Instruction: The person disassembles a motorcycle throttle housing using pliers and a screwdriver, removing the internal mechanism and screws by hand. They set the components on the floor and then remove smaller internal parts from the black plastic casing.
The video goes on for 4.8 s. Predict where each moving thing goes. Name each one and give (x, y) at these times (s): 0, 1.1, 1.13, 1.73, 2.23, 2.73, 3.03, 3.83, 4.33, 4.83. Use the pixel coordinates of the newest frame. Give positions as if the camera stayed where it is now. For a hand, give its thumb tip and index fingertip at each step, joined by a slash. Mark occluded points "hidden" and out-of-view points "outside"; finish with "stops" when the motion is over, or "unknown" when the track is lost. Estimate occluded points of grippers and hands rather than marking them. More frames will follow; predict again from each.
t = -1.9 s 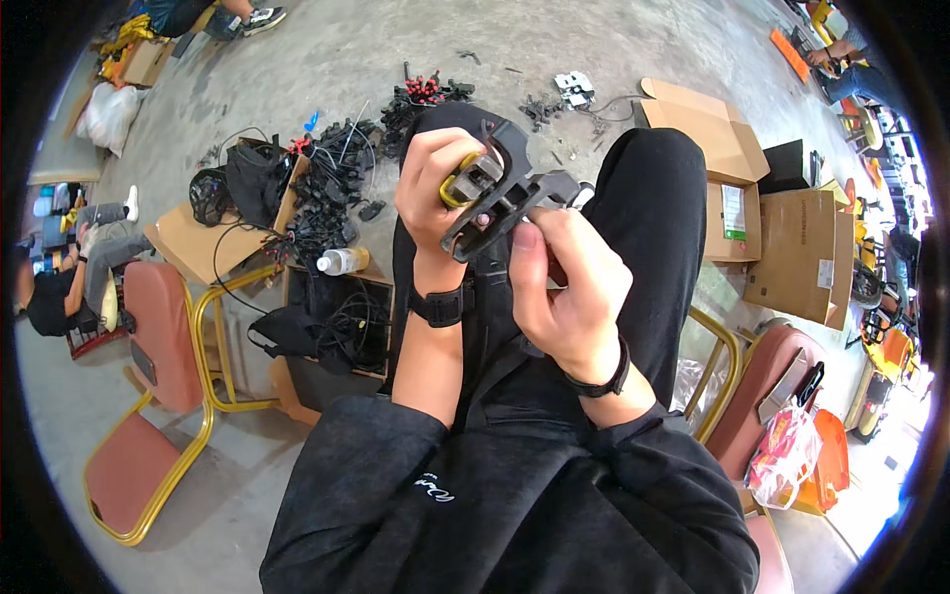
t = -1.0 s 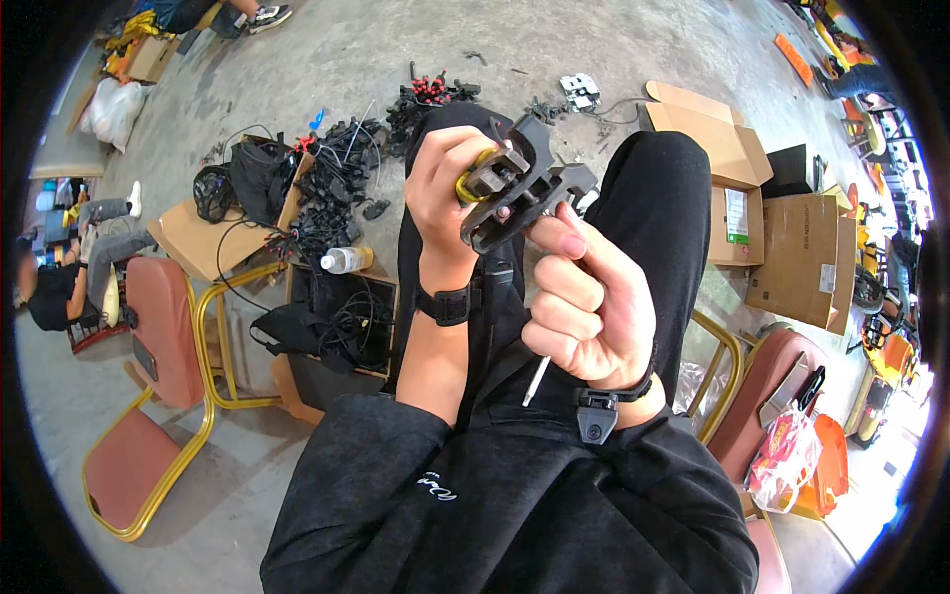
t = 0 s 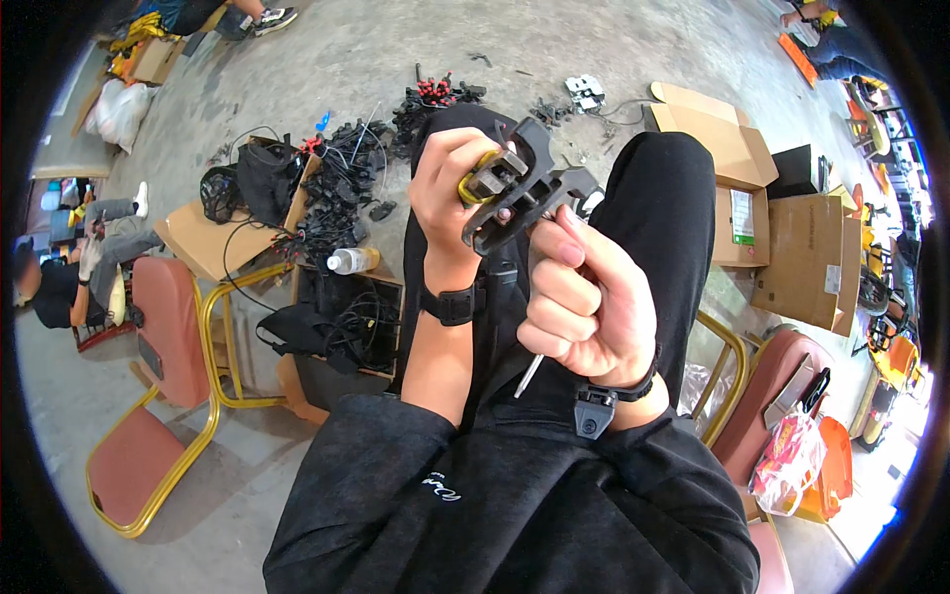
silver L-shaped hex key: (552, 330) (565, 331) (568, 331) (541, 220) (536, 323) (541, 230) (547, 215) (532, 292) (542, 221) (561, 330)
right hand: (572, 205)/(582, 260) (575, 203)/(587, 252) (577, 202)/(594, 249) (528, 229)/(521, 250) (567, 201)/(568, 266) (528, 228)/(526, 237) (533, 226)/(523, 237) (559, 212)/(543, 265) (546, 219)/(514, 256) (567, 199)/(586, 253)

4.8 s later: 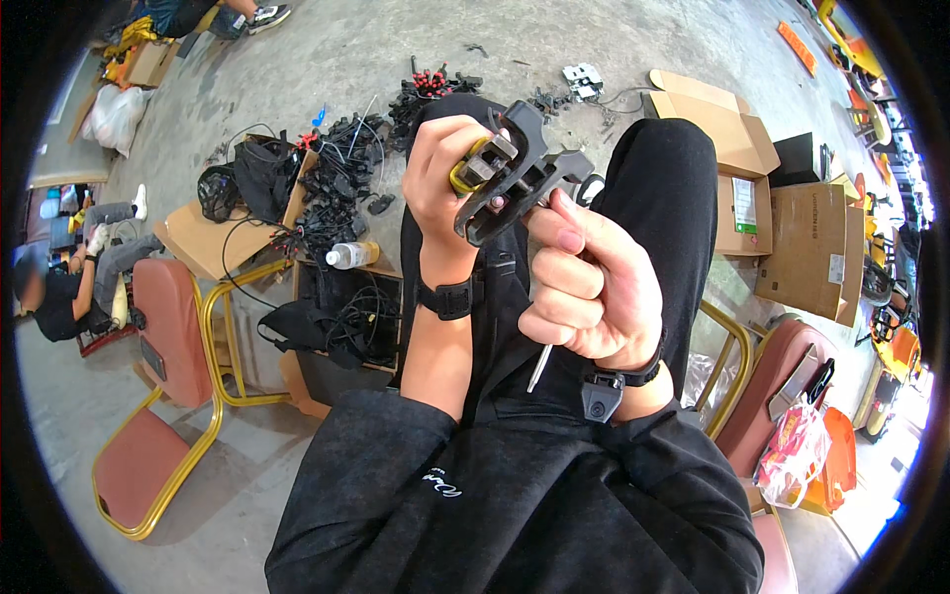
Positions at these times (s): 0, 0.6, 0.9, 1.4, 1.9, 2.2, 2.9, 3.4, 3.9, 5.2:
silver L-shaped hex key: (558, 322) (527, 291) (544, 240) (556, 319) (557, 250) (539, 215) (572, 331) (564, 252) (529, 302) (548, 322)
left hand: (506, 153)/(484, 132) (510, 152)/(483, 135) (506, 157)/(471, 132) (518, 165)/(484, 137) (511, 160)/(473, 133) (512, 161)/(480, 137) (528, 161)/(492, 133) stops
right hand: (562, 188)/(582, 243) (553, 198)/(540, 252) (516, 216)/(517, 203) (553, 189)/(579, 241) (511, 223)/(520, 212) (546, 199)/(526, 260) (569, 193)/(597, 233) (520, 214)/(525, 216) (566, 196)/(547, 257) (564, 192)/(591, 251)

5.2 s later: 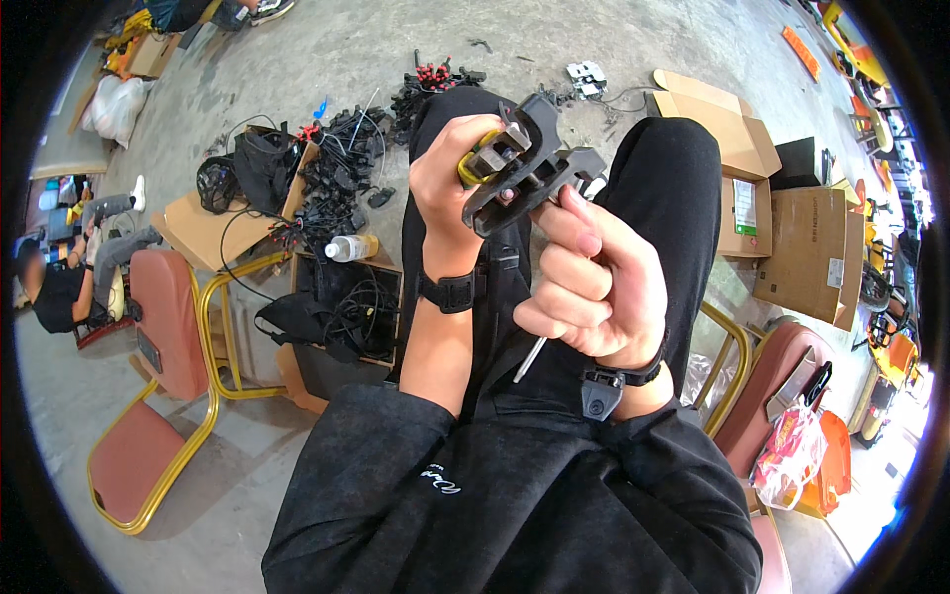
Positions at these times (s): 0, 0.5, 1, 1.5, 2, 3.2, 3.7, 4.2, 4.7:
black plastic throttle housing with cable: (533, 169) (534, 166) (507, 167) (500, 145) (509, 194) (502, 162) (506, 180) (506, 190) (510, 192)
pliers with yellow-green handles: (485, 159) (488, 156) (465, 158) (457, 137) (474, 179) (464, 149) (465, 167) (472, 174) (474, 175)
silver L-shaped hex key: (555, 316) (535, 273) (604, 290) hidden hidden hidden hidden hidden hidden
left hand: (532, 157)/(496, 125) (537, 160)/(495, 126) (519, 158)/(484, 128) (502, 131)/(480, 115) (496, 164)/(483, 147) (493, 147)/(474, 125) (499, 144)/(489, 136) (493, 148)/(483, 142) (504, 160)/(483, 137)
right hand: (573, 186)/(600, 246) (569, 183)/(552, 250) (746, 287)/(691, 295) unknown

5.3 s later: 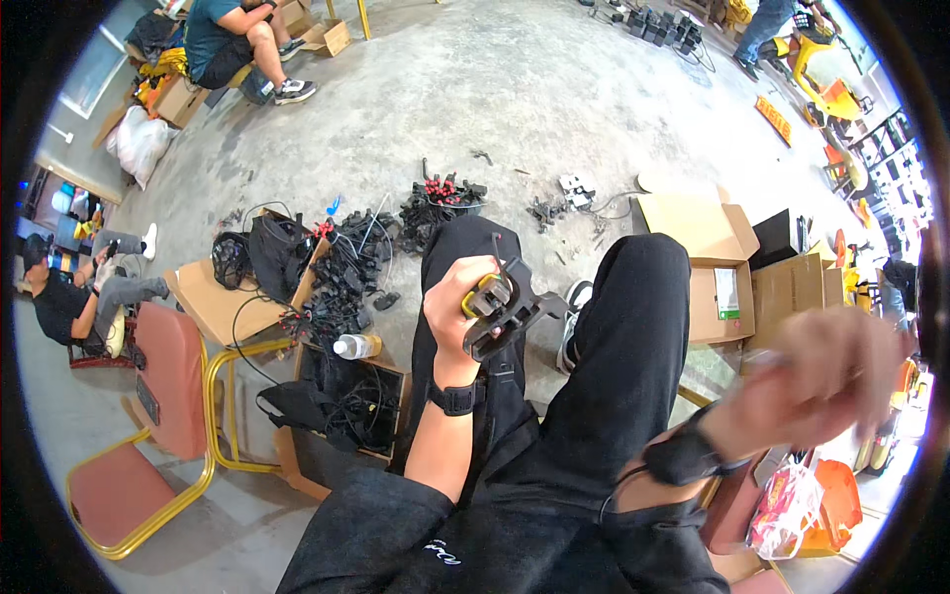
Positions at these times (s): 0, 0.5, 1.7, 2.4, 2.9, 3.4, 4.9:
black plastic throttle housing with cable: (514, 312) (505, 313) (489, 290) (500, 290) (510, 289) (508, 287) (500, 291)
pliers with yellow-green handles: (484, 297) (473, 298) (458, 284) (467, 284) (476, 286) (473, 285) (465, 286)
silver L-shaped hex key: (772, 364) (622, 556) (558, 315) (544, 320) (541, 400) (546, 345) (551, 356)
left hand: (511, 299)/(487, 266) (508, 295)/(483, 264) (490, 274)/(476, 267) (488, 276)/(477, 268) (492, 276)/(482, 258) (499, 280)/(485, 262) (506, 277)/(476, 258)
right hand: (868, 400)/(853, 401) (795, 563)/outside (546, 332)/(529, 317) (556, 315)/(543, 377) (555, 313)/(564, 355) (525, 328)/(519, 331) (522, 338)/(523, 329)

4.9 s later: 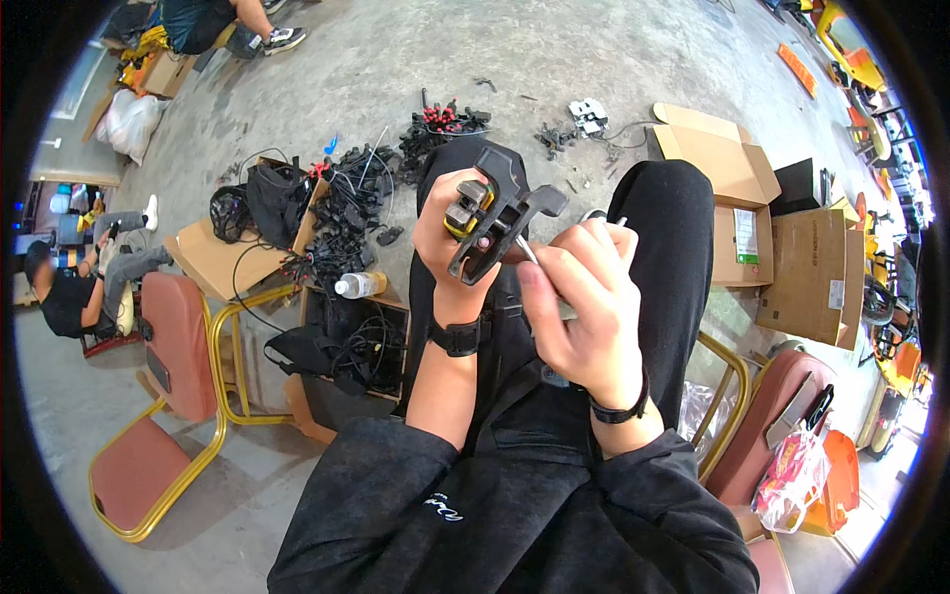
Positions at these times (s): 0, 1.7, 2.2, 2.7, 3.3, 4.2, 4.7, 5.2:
black plastic throttle housing with cable: (506, 217) (515, 218) (523, 214) (512, 204) (595, 226) (662, 211) (647, 183) (610, 180)
pliers with yellow-green handles: (466, 211) (475, 212) (479, 208) (472, 202) (422, 214) (437, 358) (445, 369) (460, 352)
silver L-shaped hex key: (561, 293) (530, 334) (566, 289) (595, 229) (595, 240) (595, 251) (596, 240) (566, 239)
left hand: (512, 200)/(480, 180) (501, 201)/(483, 183) (525, 207)/(488, 173) (517, 195)/(483, 175) (450, 194)/(436, 166) (441, 346)/(439, 351) (438, 348)/(446, 361) (450, 332)/(457, 349)
right hand: (527, 270)/(529, 260) (562, 239)/(564, 310) (531, 262)/(536, 270) (545, 239)/(550, 193) (624, 234)/(581, 178) (703, 219)/(638, 163) (672, 189)/(630, 144) (638, 179)/(593, 141)

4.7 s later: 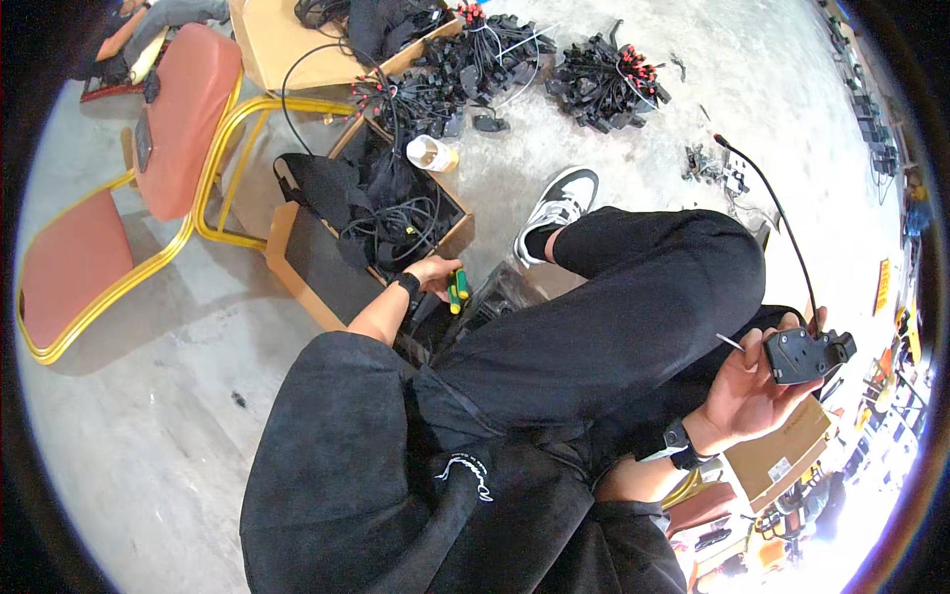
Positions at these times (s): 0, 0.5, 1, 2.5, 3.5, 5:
black plastic throttle housing with cable: (806, 355) (797, 335) hidden (774, 374) (805, 356) (782, 307)
pliers with yellow-green handles: (457, 287) (481, 277) (519, 270) hidden hidden hidden
silver L-shaped hex key: (738, 346) (727, 331) hidden hidden (790, 384) (769, 342)
left hand: (465, 262)/(463, 279) (485, 253)/(478, 271) (517, 257)/(504, 272) (683, 305)/(701, 294) (796, 363)/(798, 352) (775, 313)/(775, 301)
right hand: (820, 389)/(816, 309) (819, 370)/(807, 287) unknown

